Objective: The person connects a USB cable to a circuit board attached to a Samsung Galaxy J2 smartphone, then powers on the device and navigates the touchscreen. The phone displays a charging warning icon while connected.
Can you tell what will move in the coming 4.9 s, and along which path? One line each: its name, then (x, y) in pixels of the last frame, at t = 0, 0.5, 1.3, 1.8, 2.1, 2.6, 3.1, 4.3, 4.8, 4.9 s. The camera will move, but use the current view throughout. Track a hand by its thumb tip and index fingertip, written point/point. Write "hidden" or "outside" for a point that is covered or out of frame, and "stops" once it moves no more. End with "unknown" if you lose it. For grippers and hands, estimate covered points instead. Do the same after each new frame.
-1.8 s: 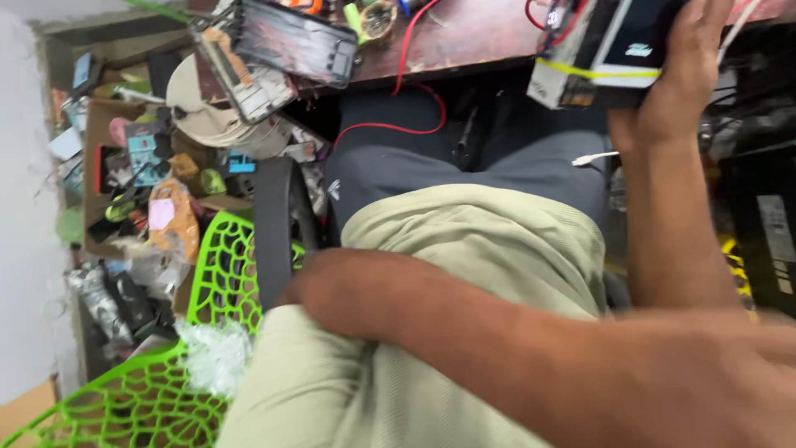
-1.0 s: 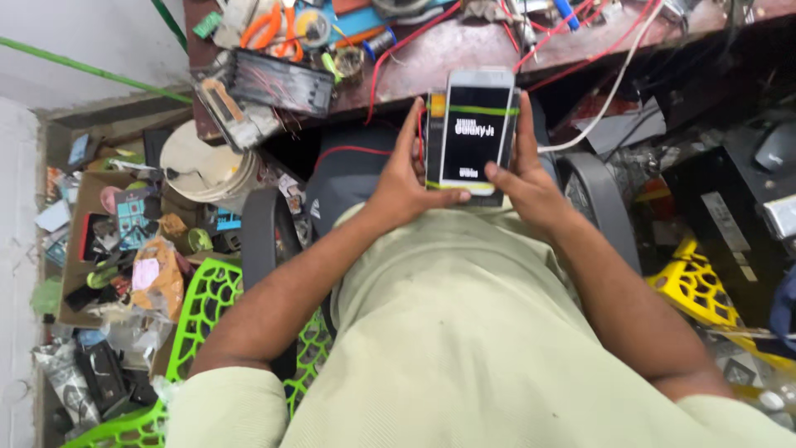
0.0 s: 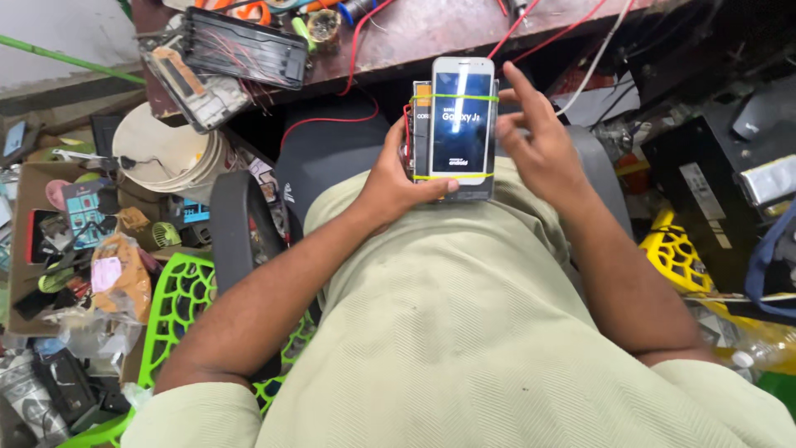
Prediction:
white Samsung phone rubber-banded to a black box with circuit board: (456, 127) (465, 143) (472, 150) (471, 156) (474, 155) (472, 152) (472, 148) (472, 150) (456, 150) (457, 151)
left hand: (453, 189)/(417, 111) (457, 203)/(420, 113) (436, 204)/(429, 119) (434, 205)/(431, 124) (441, 194)/(433, 124) (444, 201)/(432, 122) (449, 201)/(433, 117) (454, 202)/(430, 119) (434, 182)/(420, 124) (435, 182)/(420, 124)
right hand: (496, 127)/(510, 71) (505, 112)/(501, 75) (500, 117)/(495, 82) (498, 124)/(493, 93) (491, 167)/(502, 79) (482, 223)/(501, 82) (485, 213)/(506, 77) (485, 216)/(510, 78) (472, 189)/(501, 78) (471, 184)/(493, 82)

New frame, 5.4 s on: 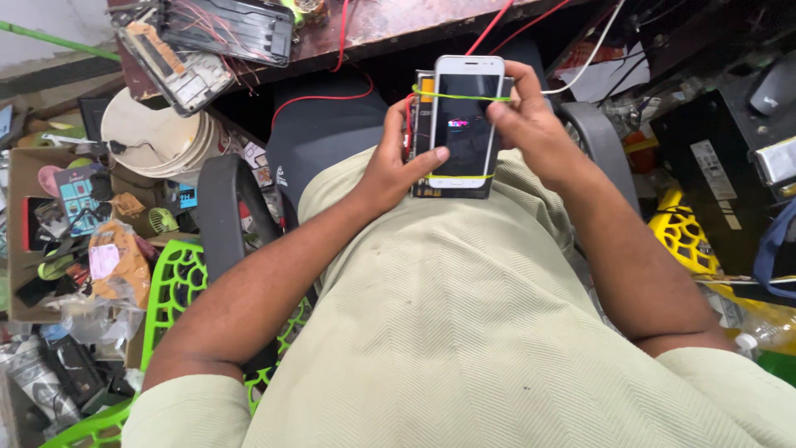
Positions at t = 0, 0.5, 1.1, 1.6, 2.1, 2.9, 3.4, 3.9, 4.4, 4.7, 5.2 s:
left hand: (439, 150)/(422, 99) (433, 133)/(431, 106) (426, 130)/(427, 110) (422, 127)/(424, 109) stops
right hand: (490, 112)/(491, 68) (514, 81)/(499, 84) (515, 89)/(496, 72) (507, 115)/(486, 58) (515, 94)/(483, 73) (498, 113)/(481, 59) (488, 119)/(489, 44) (480, 118)/(494, 41) stops

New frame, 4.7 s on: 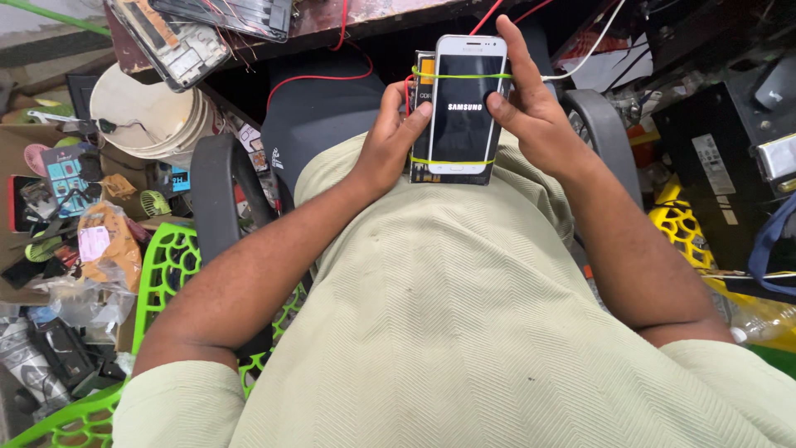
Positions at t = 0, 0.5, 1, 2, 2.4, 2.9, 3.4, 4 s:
white Samsung phone rubber-banded to a black box with circuit board: (460, 108) (461, 109) (461, 109) (460, 109) (460, 108) (459, 108) (459, 109) (484, 112)
left hand: (426, 106)/(427, 87) (426, 105)/(431, 90) (427, 104)/(430, 89) (426, 103)/(430, 90) (427, 104)/(429, 90) (426, 103)/(429, 89) (426, 106)/(429, 90) (445, 145)/(440, 84)
right hand: (485, 101)/(505, 23) (486, 101)/(504, 21) (486, 101)/(502, 21) (484, 99)/(500, 21) (485, 100)/(500, 22) (485, 99)/(500, 22) (484, 101)/(500, 23) (491, 91)/(526, 22)

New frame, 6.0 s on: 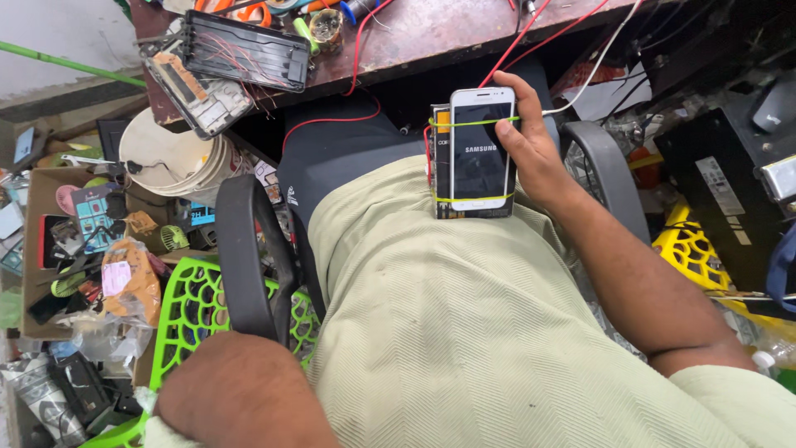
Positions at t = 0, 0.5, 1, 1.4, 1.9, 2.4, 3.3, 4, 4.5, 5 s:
white Samsung phone rubber-banded to a black box with circuit board: (476, 153) (474, 150) (474, 150) (457, 152) stops
right hand: (498, 125)/(497, 78) (493, 128)/(497, 74) (508, 122)/(496, 73) (478, 170)/(488, 74) (478, 168)/(493, 75) (480, 186)/(502, 72) (479, 180)/(498, 79) (483, 189)/(499, 81) (484, 191)/(499, 79) (471, 193)/(497, 78)

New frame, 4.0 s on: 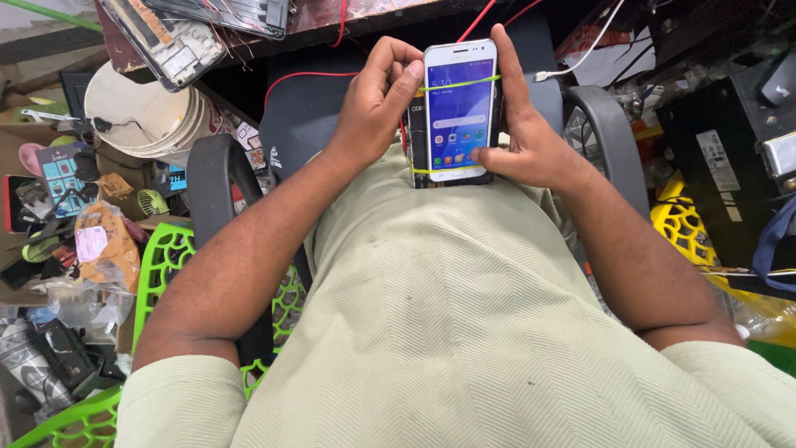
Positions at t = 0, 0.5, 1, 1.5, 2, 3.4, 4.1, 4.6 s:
left hand: (417, 67)/(419, 66) (417, 66)/(418, 65) (439, 102)/(416, 64) (441, 96)/(415, 62) (452, 145)/(418, 49) (453, 146)/(418, 53) (453, 134)/(417, 51) (455, 142)/(421, 52)
right hand: (481, 157)/(505, 35) (483, 159)/(506, 33) (469, 161)/(503, 31) (466, 164)/(500, 34) (468, 159)/(504, 32) (469, 159)/(503, 34) (472, 141)/(497, 30) (488, 118)/(499, 34)

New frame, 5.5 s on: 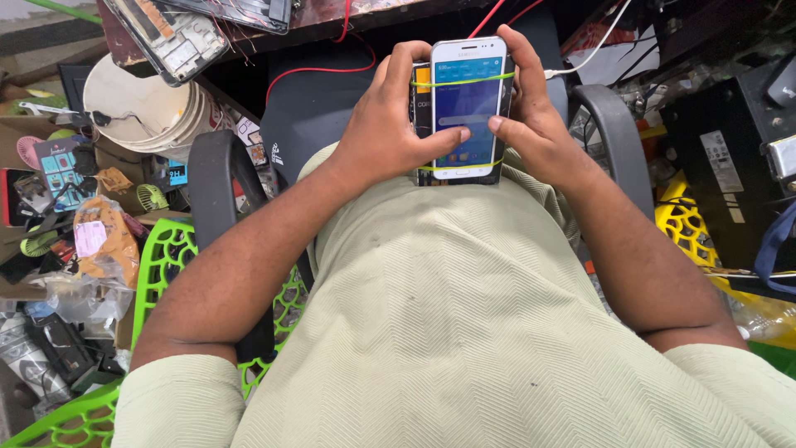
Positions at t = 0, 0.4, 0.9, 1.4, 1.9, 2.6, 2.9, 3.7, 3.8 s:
white Samsung phone rubber-banded to a black box with circuit board: (463, 112) (460, 113) (458, 112) (455, 113) (459, 112) (467, 107) (468, 105) (446, 102) (444, 103)
left hand: (462, 135)/(430, 51) (445, 73)/(424, 60) (459, 124)/(423, 53) (449, 92)/(420, 64) (459, 153)/(423, 52) (408, 48)/(433, 45) (420, 88)/(433, 43) (410, 47)/(428, 52) (409, 46)/(428, 52)
right hand: (494, 126)/(510, 36) (481, 152)/(505, 34) (475, 154)/(505, 32) (471, 164)/(505, 36) (472, 159)/(509, 34) (479, 121)/(513, 30) (488, 115)/(514, 28) (523, 80)/(519, 26) (565, 49)/(555, 8)

